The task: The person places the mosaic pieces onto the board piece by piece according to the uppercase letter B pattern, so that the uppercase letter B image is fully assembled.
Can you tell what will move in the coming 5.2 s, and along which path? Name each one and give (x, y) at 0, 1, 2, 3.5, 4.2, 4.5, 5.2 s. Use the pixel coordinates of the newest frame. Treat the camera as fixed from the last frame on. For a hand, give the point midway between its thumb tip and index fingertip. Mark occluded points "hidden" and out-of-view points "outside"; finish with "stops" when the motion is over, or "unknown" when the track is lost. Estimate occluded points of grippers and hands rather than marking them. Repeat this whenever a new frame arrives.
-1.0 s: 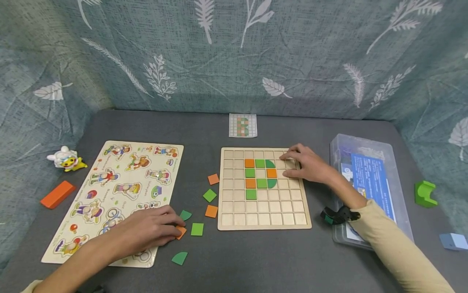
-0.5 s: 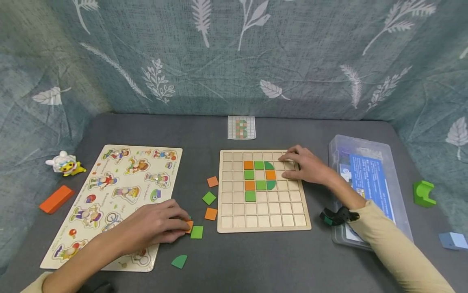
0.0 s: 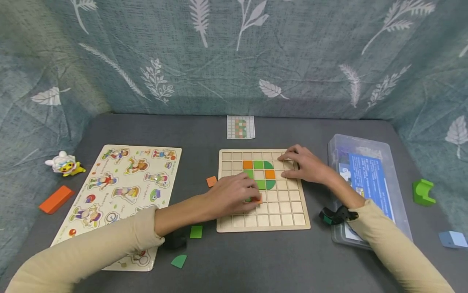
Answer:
dark green quarter-circle tile: (184, 217) (184, 217) (184, 217) (273, 202) (277, 187) (276, 194) (273, 198)
left hand: (247, 201) (251, 199) (179, 216) (264, 204) (267, 189) (268, 192) (264, 198)

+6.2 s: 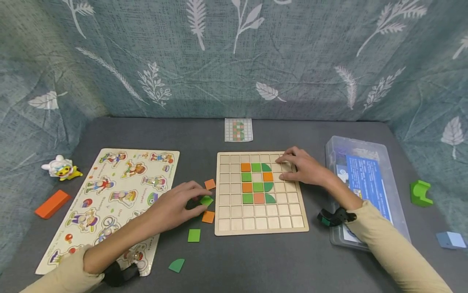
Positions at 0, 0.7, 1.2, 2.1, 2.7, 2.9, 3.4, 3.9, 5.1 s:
orange square tile: (208, 216) (208, 217) (208, 218) (247, 211) stops
left hand: (202, 200) (201, 216) (202, 218) (237, 213) (240, 212) (240, 212) (230, 206) (192, 204) (199, 205)

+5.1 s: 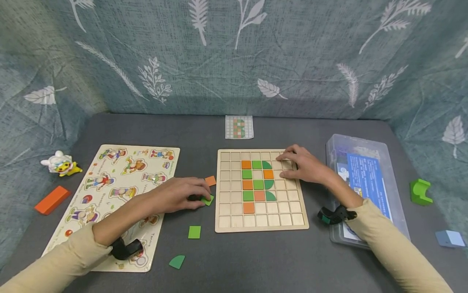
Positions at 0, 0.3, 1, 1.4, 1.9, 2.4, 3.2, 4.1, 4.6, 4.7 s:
light green square tile: (207, 200) (227, 203) (274, 209) stops
orange square tile: (211, 181) (211, 181) (211, 181) (211, 181) (211, 181) (210, 181) (210, 181) (250, 214) (262, 221) (263, 221)
left hand: (199, 202) (220, 203) (263, 211) (263, 212) (263, 211) (223, 189) (204, 183) (242, 214) (254, 222) (254, 222)

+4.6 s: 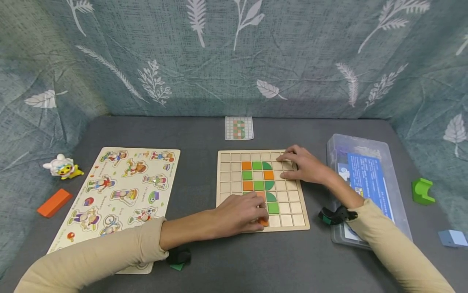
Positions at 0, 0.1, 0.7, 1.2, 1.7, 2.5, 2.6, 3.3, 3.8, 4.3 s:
left hand: (254, 223) (254, 223) (244, 222) (188, 230) (187, 234) stops

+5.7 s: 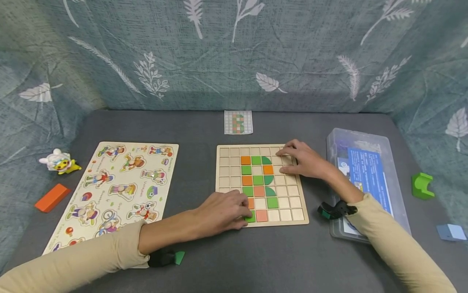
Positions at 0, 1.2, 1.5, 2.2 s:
dark green quarter-circle tile: (179, 257) (177, 258) (184, 251) (271, 215)
left hand: (239, 219) (178, 258) (186, 251) (266, 218)

